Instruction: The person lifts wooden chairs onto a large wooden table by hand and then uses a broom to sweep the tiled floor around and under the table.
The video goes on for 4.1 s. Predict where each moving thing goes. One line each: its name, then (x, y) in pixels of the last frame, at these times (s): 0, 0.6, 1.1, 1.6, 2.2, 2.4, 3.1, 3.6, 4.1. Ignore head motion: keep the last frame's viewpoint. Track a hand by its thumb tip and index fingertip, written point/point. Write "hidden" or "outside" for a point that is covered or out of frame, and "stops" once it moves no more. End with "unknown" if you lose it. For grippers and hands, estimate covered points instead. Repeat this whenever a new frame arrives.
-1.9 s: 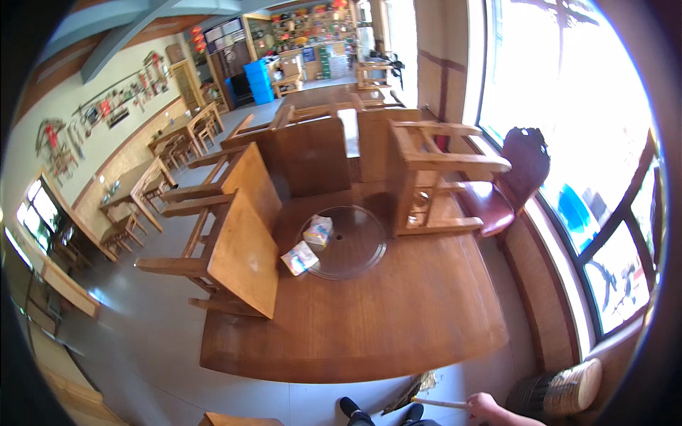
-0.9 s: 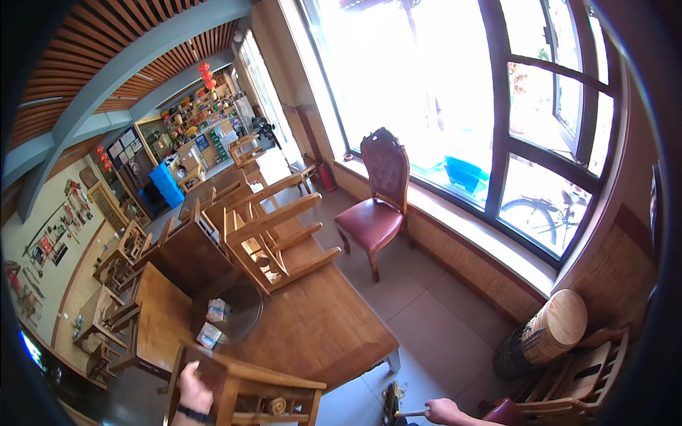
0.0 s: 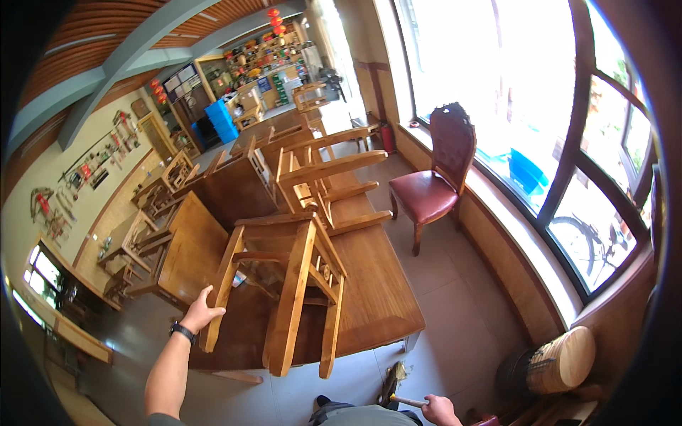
straw broom with a wooden handle: (400, 397) (387, 391) (374, 402) (319, 403) outside outside outside outside outside
wooden stool: (282, 282) (324, 246) (326, 253) (299, 288) stops
wooden stool: hidden hidden hidden hidden (280, 351) (280, 351) (280, 351) (289, 333) (284, 365)
left hand: (224, 309)/(210, 288) (301, 277)/(306, 282) (349, 324)/(355, 332) (283, 423)/outside outside outside outside outside outside
right hand: (424, 406)/(427, 399) (430, 400)/(431, 393) (414, 403)/(415, 401) (377, 402)/(371, 399) outside outside (317, 319)/(319, 324) (328, 301)/(323, 302) (325, 353)/(327, 353)

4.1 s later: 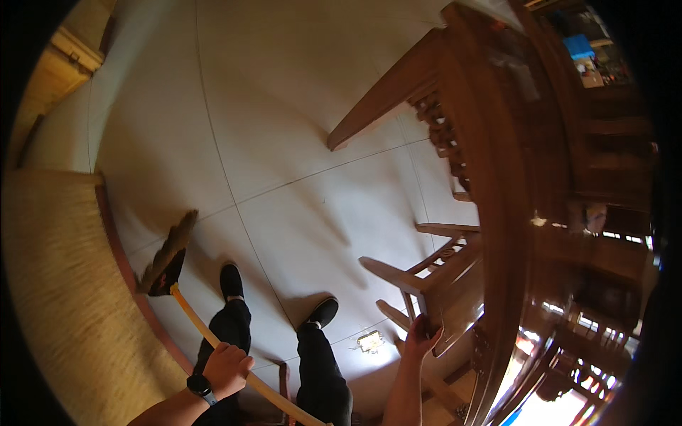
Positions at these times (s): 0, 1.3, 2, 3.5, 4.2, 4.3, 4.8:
straw broom with a wooden handle: (190, 311) (88, 229) hidden (79, 160) outside outside outside
wooden stool: (432, 288) outside hidden (620, 345) (620, 345) (620, 345) (622, 353)
left hand: (245, 368)/(245, 368) (166, 341)/(161, 335) (119, 257)/(128, 250) (158, 304)/(165, 299) (416, 360)/(426, 315) (432, 363)/(439, 312) (430, 316)/(442, 286)
right hand: (441, 325)/(434, 317) outside unknown

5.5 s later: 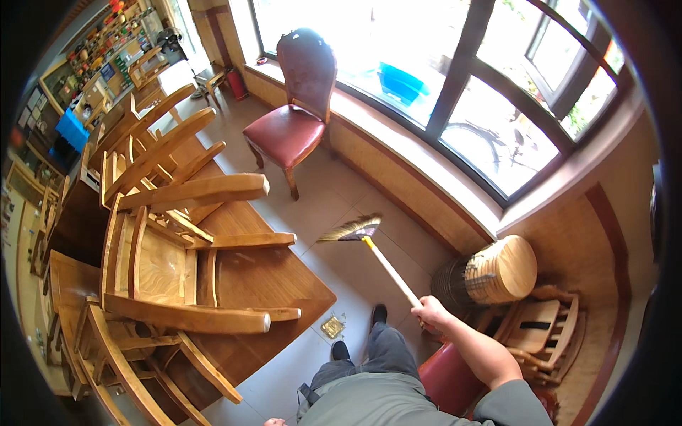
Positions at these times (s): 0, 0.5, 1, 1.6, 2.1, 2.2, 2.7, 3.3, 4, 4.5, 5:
straw broom with a wooden handle: (380, 258) (329, 217) (365, 223) (286, 192) (385, 227) (384, 211) (390, 215) (445, 281) (412, 318) (380, 386) (362, 394)
left hand: (281, 419)/(284, 422) (339, 305)/(338, 292) (319, 280)/(314, 269) (320, 280)/(315, 274) (319, 278)/(314, 271) (319, 278)/(314, 271) (315, 277)/(312, 271) (334, 291)/(332, 284) (282, 402)/(283, 401) (262, 420)/(265, 419) outside
right hand: (414, 311)/(415, 314) (366, 239)/(365, 241) (432, 235)/(426, 230) (314, 207)/(312, 208) (441, 228)/(436, 228) (442, 216)/(437, 216) (415, 234)/(413, 234) (476, 328)/(473, 316) (422, 357)/(420, 349) outside/(417, 416) outside/(368, 423)

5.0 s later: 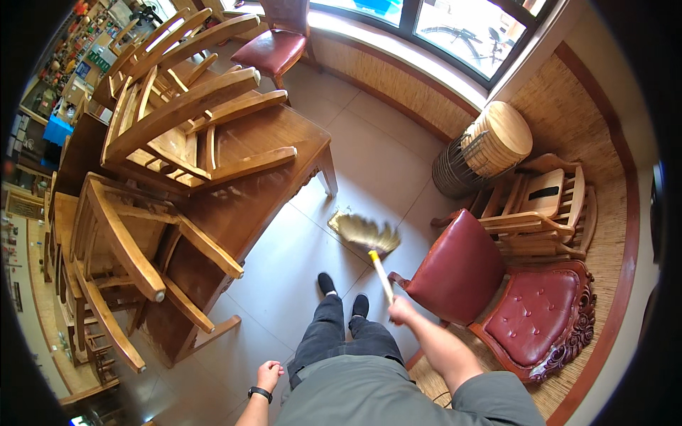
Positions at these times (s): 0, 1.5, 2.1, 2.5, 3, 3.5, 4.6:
straw broom with a wooden handle: (378, 266) (389, 369) (419, 340) (358, 381) (310, 273) (260, 313) (278, 391)
left hand: (277, 364)/(280, 363) (255, 385)/(258, 385) (248, 409)/(251, 409) (271, 410)/(273, 408) (251, 414)/(254, 413) (225, 418)/(228, 418) outside/(233, 425)
right hand: (392, 309)/(391, 305) outside/(398, 417) (406, 374)/(410, 365) (381, 425)/(381, 412) (316, 321)/(320, 308) (281, 360)/(281, 349) (303, 423)/(302, 415)

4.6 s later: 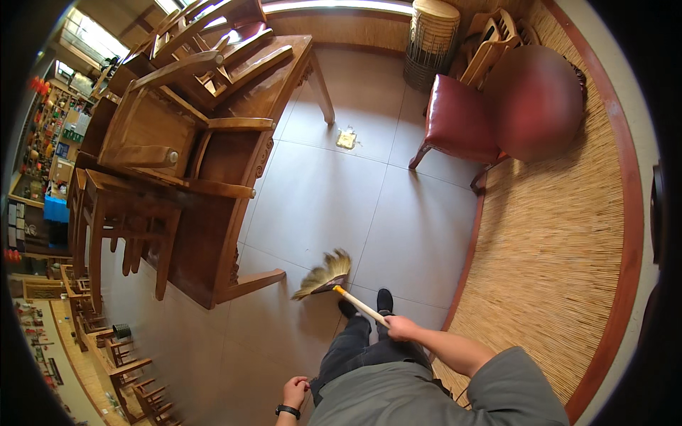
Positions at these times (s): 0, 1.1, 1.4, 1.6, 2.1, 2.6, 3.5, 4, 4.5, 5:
straw broom with a wooden handle: (347, 296) (330, 361) (380, 336) (419, 332) (339, 394) (358, 388) (248, 374) (222, 400) (174, 292) (182, 292)
left hand: (303, 381)/(307, 379) (289, 406)/(293, 405) (299, 414)/(303, 412) outside outside outside outside outside (261, 425)/(264, 425) (227, 413)/(229, 412)
right hand: (391, 328)/(387, 321) (378, 394)/(375, 382) (426, 393)/(425, 375) (427, 363)/(425, 360) (380, 414)/(377, 406) (377, 402)/(378, 403) (285, 395)/(284, 390) (246, 401)/(245, 393) (203, 314)/(200, 303) (199, 311)/(200, 302)

